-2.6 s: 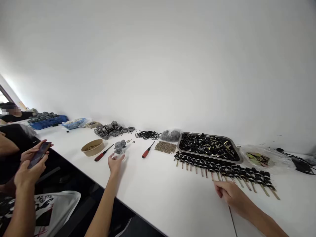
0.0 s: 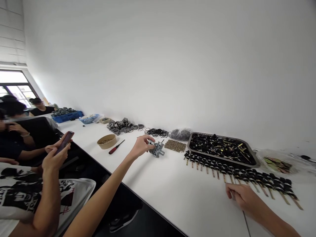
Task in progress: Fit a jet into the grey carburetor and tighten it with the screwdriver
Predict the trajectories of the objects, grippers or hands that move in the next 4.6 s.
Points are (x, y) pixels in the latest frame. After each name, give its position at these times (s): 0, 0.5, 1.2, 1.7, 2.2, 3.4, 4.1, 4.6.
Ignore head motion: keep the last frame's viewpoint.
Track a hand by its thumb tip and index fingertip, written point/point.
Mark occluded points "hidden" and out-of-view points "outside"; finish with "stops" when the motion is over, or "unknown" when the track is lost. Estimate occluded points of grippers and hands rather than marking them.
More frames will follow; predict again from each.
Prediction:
grey carburetor: (157, 149) (216, 200) (221, 203) stops
brass shaft with black lever head: (293, 197) (293, 197) (293, 197) (293, 197) (293, 197) (293, 197) (293, 197) (300, 187)
left hand: (155, 145)/(155, 142) (213, 195)/(212, 185) (217, 198)/(219, 185) (193, 153)/(196, 149) (184, 155)/(191, 156) (184, 149)/(188, 151) stops
right hand: (234, 193)/(233, 199) (240, 188)/(235, 193) (241, 186)/(236, 192) (239, 187)/(234, 194) (237, 188)/(232, 195) (301, 174)/(292, 172) (292, 179)/(289, 177) (301, 181)/(298, 181)

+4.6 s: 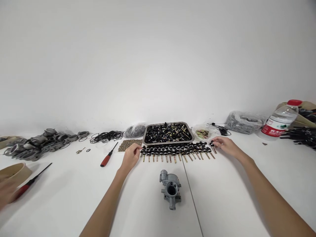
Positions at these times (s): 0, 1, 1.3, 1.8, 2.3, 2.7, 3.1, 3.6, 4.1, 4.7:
brass shaft with black lever head: (213, 147) (169, 187) (171, 190) (147, 189) (153, 189) (163, 191) (163, 191) (162, 194) stops
left hand: (137, 149)/(142, 150) (165, 185)/(164, 177) (170, 187)/(167, 177) (145, 189)/(141, 190) (150, 188)/(147, 189) (161, 193)/(162, 193) (160, 190)/(160, 188) (155, 195)/(156, 193) (159, 194)/(160, 191) (161, 201)/(161, 190)
right hand: (213, 142)/(212, 143) (169, 174)/(167, 172) (169, 177)/(164, 177) (177, 209)/(162, 165) (173, 212)/(161, 172) (172, 211)/(160, 172) (172, 211)/(160, 172) (173, 213)/(160, 172) (172, 213)/(160, 172) (170, 213)/(159, 173)

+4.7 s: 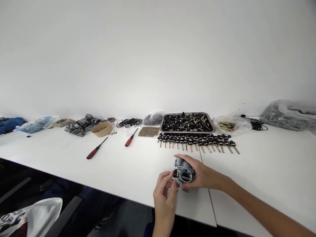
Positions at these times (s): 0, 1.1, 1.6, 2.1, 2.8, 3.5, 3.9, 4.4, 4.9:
red-handled screwdriver: (130, 140) (130, 140) (130, 137) (132, 133) (135, 127) stops
left hand: (176, 180)/(176, 172) (179, 176)/(179, 169) (130, 140)/(127, 138) unknown
right hand: (184, 191)/(175, 157) (184, 187)/(175, 156) (184, 188)/(177, 155) (184, 188)/(177, 156) (187, 192)/(175, 155) (186, 189)/(175, 154) (185, 189)/(175, 154) (185, 190)/(175, 154) (220, 115)/(219, 115)

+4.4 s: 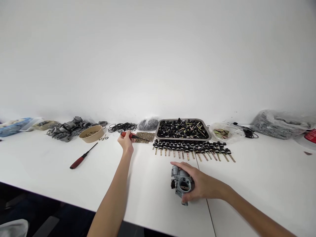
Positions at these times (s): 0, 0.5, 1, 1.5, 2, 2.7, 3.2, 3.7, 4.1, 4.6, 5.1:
red-handled screwdriver: (131, 136) (130, 134) (130, 134) (130, 134) (130, 134) (130, 135) (132, 135) (131, 135) (131, 134) (154, 135) (166, 141)
round brass plate: hidden hidden hidden hidden (219, 125) (186, 171) (185, 183) stops
left hand: (131, 130)/(130, 133) (128, 129)/(126, 133) (128, 129)/(126, 133) (129, 130)/(127, 133) (129, 130)/(127, 133) (129, 130)/(127, 133) (129, 131)/(127, 133) (129, 131)/(127, 133) (129, 129)/(127, 132) (152, 130)/(151, 133) (161, 133)/(160, 137)
right hand: (185, 206)/(173, 163) (217, 123)/(216, 123) (217, 130)/(215, 130) (216, 131)/(216, 130) (218, 124)/(216, 124) (186, 168)/(186, 169) (185, 183)/(190, 184) (186, 183)/(189, 182) (185, 180)/(182, 175) (184, 158)/(183, 157) (183, 159)/(183, 158)

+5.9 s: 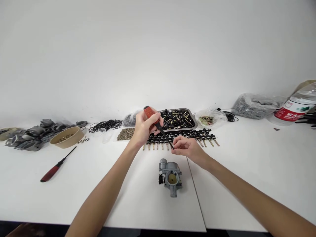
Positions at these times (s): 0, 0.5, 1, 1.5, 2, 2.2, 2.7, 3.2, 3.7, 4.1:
red-handled screwdriver: (157, 124) (152, 123) (140, 123) (151, 133) (146, 136) (142, 135) (143, 134) (144, 135) (158, 139) (169, 145)
tiny brass screw: (174, 149) (172, 151) (160, 154) (160, 163) (154, 167) (154, 171) (155, 171) (155, 170) (163, 172) (169, 176)
left hand: (160, 113)/(157, 118) (159, 111)/(154, 115) (149, 106)/(145, 115) (165, 119)/(159, 128) (159, 124)/(158, 133) (155, 122)/(155, 132) (157, 121)/(155, 131) (157, 123)/(156, 132) (172, 131)/(168, 137) (184, 139)/(178, 144)
right hand: (172, 152)/(174, 151) (172, 155)/(172, 152) (171, 196)/(158, 174) (171, 191)/(158, 179) (171, 189)/(157, 180) (171, 188)/(159, 181) (169, 186)/(161, 181) (169, 186)/(159, 178) stops

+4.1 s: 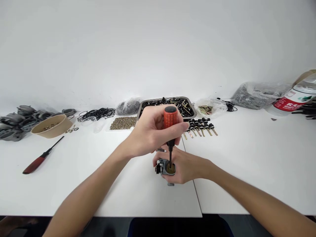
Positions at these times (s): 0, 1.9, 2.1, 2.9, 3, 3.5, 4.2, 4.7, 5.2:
red-handled screwdriver: (171, 132) (165, 149) (175, 145) (168, 144) (171, 144) (172, 148) (166, 153) (171, 150) (165, 150)
left hand: (190, 124)/(182, 131) (177, 179)/(196, 162) (185, 156)/(205, 136) (177, 158)/(194, 151) (179, 154)/(200, 141) (183, 164)/(201, 148) (177, 169)/(193, 171) (184, 171)/(197, 168) (177, 171)/(186, 171)

